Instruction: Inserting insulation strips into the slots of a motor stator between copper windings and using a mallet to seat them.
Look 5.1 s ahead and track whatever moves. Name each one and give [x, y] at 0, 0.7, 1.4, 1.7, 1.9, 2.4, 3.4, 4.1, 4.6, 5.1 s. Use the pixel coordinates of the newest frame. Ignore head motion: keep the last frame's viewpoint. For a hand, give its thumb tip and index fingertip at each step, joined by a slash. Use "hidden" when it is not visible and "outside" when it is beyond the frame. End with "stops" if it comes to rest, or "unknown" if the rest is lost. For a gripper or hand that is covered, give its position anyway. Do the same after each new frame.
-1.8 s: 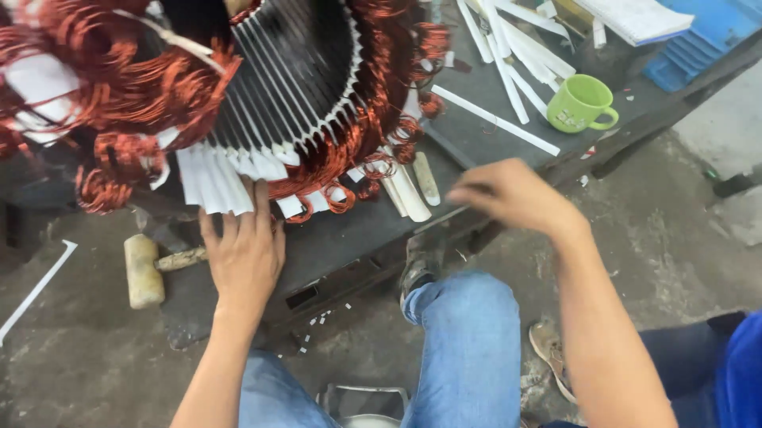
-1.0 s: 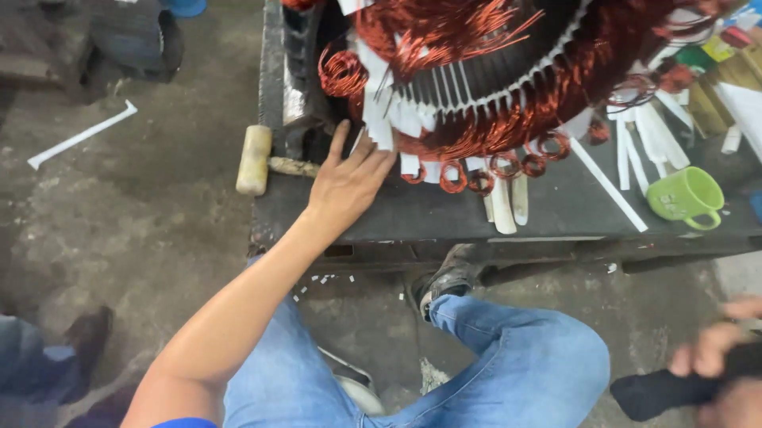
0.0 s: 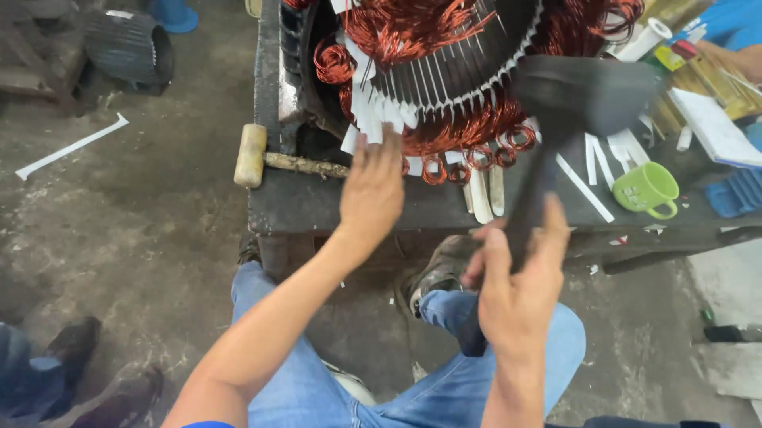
black rubber mallet: [545, 160] [556, 154] [398, 167] [427, 166] [443, 175] [658, 110] hidden hidden hidden hidden
left hand: [396, 171]/[396, 131] [416, 182]/[423, 142] [425, 186]/[416, 148] [433, 186]/[425, 140] [425, 197]/[425, 148] [428, 188]/[434, 141] stops
right hand: [499, 230]/[536, 198] [521, 204]/[558, 165] [402, 189]/[397, 169] [443, 198]/[404, 198] [452, 192]/[438, 181] [653, 132]/[662, 111] [507, 164]/[512, 152] [507, 171]/[508, 159] [504, 172]/[505, 160] [497, 173]/[501, 161]

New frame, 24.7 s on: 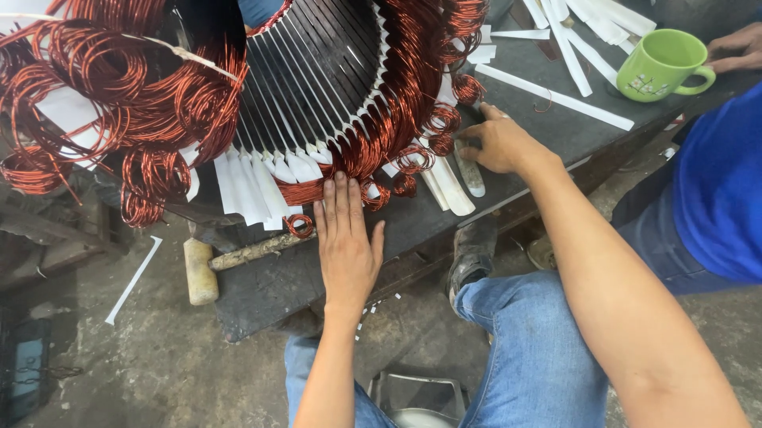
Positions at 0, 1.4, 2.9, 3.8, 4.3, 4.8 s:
left hand: [380, 222]/[352, 179] [381, 222]/[352, 180] [384, 223]/[356, 182] [363, 216]/[329, 178] stops
right hand: [459, 152]/[458, 134] [460, 153]/[460, 136] [463, 153]/[463, 136] [479, 154]/[484, 139] stops

